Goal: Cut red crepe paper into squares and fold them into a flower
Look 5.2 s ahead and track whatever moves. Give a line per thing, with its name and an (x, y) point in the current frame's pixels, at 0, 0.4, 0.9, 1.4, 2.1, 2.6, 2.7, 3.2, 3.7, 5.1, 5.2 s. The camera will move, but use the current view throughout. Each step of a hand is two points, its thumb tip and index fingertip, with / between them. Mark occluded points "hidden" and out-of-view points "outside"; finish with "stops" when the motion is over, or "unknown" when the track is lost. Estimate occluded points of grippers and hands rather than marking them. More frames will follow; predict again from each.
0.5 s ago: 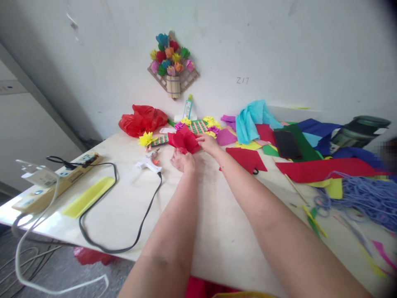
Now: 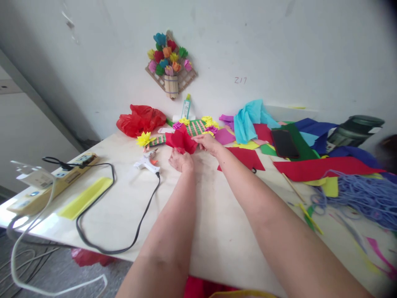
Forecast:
stack of red crepe paper squares: (181, 141) (188, 138) (193, 140) (203, 149) stops
red crepe paper square: (246, 160) (246, 160) (246, 160) (236, 163) (233, 159) (227, 149) (226, 149) (221, 147) (216, 147) (244, 195) (245, 194)
short red crepe paper strip: hidden hidden hidden hidden (280, 170) (280, 170) (280, 170) (280, 170) (280, 170) (264, 167) (263, 167)
black-handled scissors: (254, 171) (254, 171) (254, 171) (254, 171) (254, 171) (246, 168) (246, 169) (261, 159) (271, 161) (299, 180) (299, 180)
left hand: (181, 153)/(178, 147) (193, 151)/(188, 141) (210, 151)/(200, 150) (221, 157)/(218, 159) (221, 156)/(216, 156) (213, 150)/(208, 149) (212, 150)/(208, 149) (206, 150)/(205, 145) (203, 149)/(199, 141) (237, 175)/(228, 172) (235, 171)/(226, 169)
right hand: (195, 140)/(191, 140) (201, 138)/(198, 135) (222, 135)/(218, 132) (251, 150)/(247, 149) (256, 164)/(251, 159) (240, 168)/(239, 165) (240, 168)/(239, 166) (252, 161)/(253, 157) (262, 164)/(264, 162) (246, 162)/(238, 159) (248, 162)/(241, 159)

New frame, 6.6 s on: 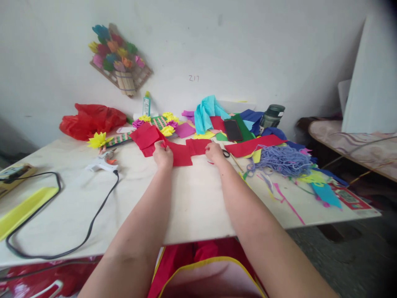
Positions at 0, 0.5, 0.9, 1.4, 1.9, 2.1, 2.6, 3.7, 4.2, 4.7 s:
red crepe paper square: (179, 155) (171, 158) (170, 159) (185, 163) stops
folded red crepe paper piece: (195, 147) (194, 144) (194, 145) (195, 144) (199, 138) (196, 141) (190, 133) (191, 129) (183, 129) (182, 133)
short red crepe paper strip: (203, 146) (203, 146) (203, 146) (203, 146) (203, 146) (202, 148) (199, 152) (199, 153) (196, 150) (192, 147)
left hand: (168, 148)/(165, 142) (199, 156)/(198, 150) (199, 158)/(197, 152) (197, 154)/(194, 149) (194, 140)/(206, 150) (189, 140)/(200, 141) (182, 136)/(188, 133) (180, 131)/(191, 126) (172, 134)/(178, 128) (173, 139)/(176, 136)
right hand: (208, 150)/(205, 149) (204, 150)/(205, 150) (204, 147)/(203, 147) (205, 148)/(200, 145) (205, 142)/(202, 135) (201, 142)/(199, 136) (199, 143)/(199, 139) (202, 145)/(199, 141) unknown

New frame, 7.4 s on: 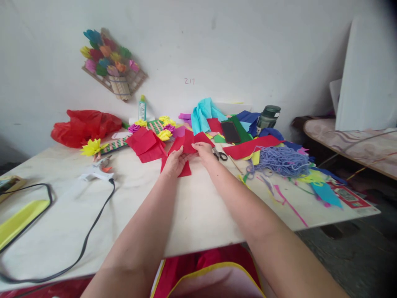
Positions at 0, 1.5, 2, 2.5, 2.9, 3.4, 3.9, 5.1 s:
black-handled scissors: (220, 154) (220, 154) (220, 154) (212, 153) (206, 151) (197, 150) (193, 148) (195, 153)
left hand: (183, 147)/(184, 144) (181, 145)/(186, 140) (185, 147)/(186, 144) (178, 144)/(179, 140) (174, 145)/(175, 140) (172, 145)/(173, 140) (179, 145)/(180, 141) (174, 145)/(174, 141)
right hand: (192, 143)/(192, 145) (196, 143)/(200, 146) (203, 139)/(202, 141) unknown

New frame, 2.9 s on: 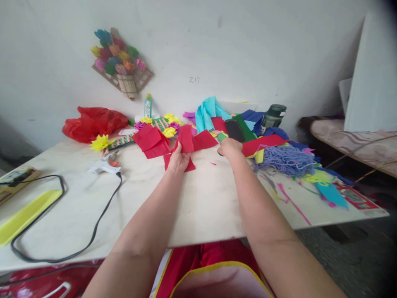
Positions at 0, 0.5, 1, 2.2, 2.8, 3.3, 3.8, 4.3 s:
black-handled scissors: (210, 146) (203, 143) (199, 142) (201, 146) (201, 140) (195, 142) stops

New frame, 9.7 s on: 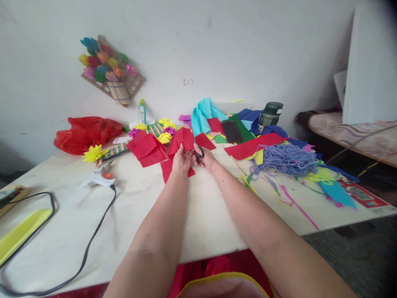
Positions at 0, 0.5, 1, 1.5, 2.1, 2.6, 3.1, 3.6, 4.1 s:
black-handled scissors: (198, 151) (198, 151) (198, 150) (198, 150) (199, 150) (208, 146) (219, 141) (220, 147) (221, 153)
right hand: (195, 143)/(195, 154) (195, 143)/(197, 152) (193, 144)/(197, 152) (193, 144)/(195, 150) (197, 142)/(197, 152) (206, 138)/(208, 141) (216, 138)/(215, 145) unknown

